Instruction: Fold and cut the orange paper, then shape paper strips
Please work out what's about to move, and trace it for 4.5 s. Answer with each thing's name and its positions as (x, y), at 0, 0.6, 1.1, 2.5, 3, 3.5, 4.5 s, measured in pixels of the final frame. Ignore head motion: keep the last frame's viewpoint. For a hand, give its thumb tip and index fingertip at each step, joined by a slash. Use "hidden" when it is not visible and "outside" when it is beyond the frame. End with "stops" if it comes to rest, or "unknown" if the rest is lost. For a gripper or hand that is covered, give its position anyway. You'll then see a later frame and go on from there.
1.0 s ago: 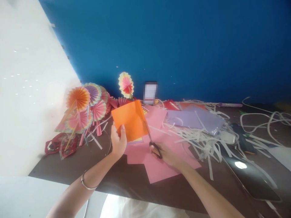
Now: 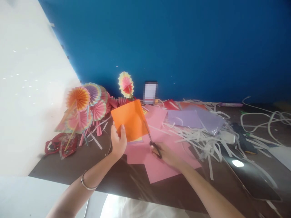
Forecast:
orange paper: (130, 121) (130, 120) (130, 120) (138, 127) stops
left hand: (123, 126)/(120, 122) (123, 126)/(120, 122) (123, 126)/(120, 122) (130, 130)/(129, 126) (130, 130)/(129, 126) (130, 130)/(128, 125) (130, 129)/(128, 127)
right hand: (149, 145)/(157, 153) (149, 145)/(157, 152) (149, 146)/(158, 152) (155, 141)/(154, 152) (154, 141)/(155, 153) (153, 141)/(155, 152) (152, 140)/(156, 152)

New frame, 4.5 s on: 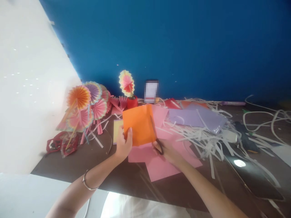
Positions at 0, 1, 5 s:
orange paper: (139, 125) (143, 128) (149, 135)
black-handled scissors: (157, 142) (161, 142) (167, 140)
left hand: (130, 128)/(129, 126) (133, 131)/(133, 128) (138, 135)/(138, 132)
right hand: (153, 139)/(157, 150) (157, 138)/(158, 150) (162, 134)/(161, 143)

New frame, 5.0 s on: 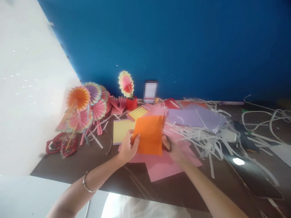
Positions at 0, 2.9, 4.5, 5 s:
orange paper: (149, 135) (147, 134) hidden (129, 120)
black-handled scissors: (166, 140) hidden (158, 143) (156, 144)

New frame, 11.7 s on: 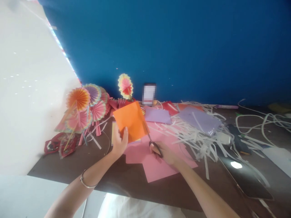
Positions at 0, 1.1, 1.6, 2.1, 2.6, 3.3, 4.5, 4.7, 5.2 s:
left hand: (126, 128)/(120, 119) (126, 129)/(119, 119) (126, 129)/(119, 119) (126, 129)/(119, 119) (127, 129)/(122, 121) (128, 130)/(125, 122) stops

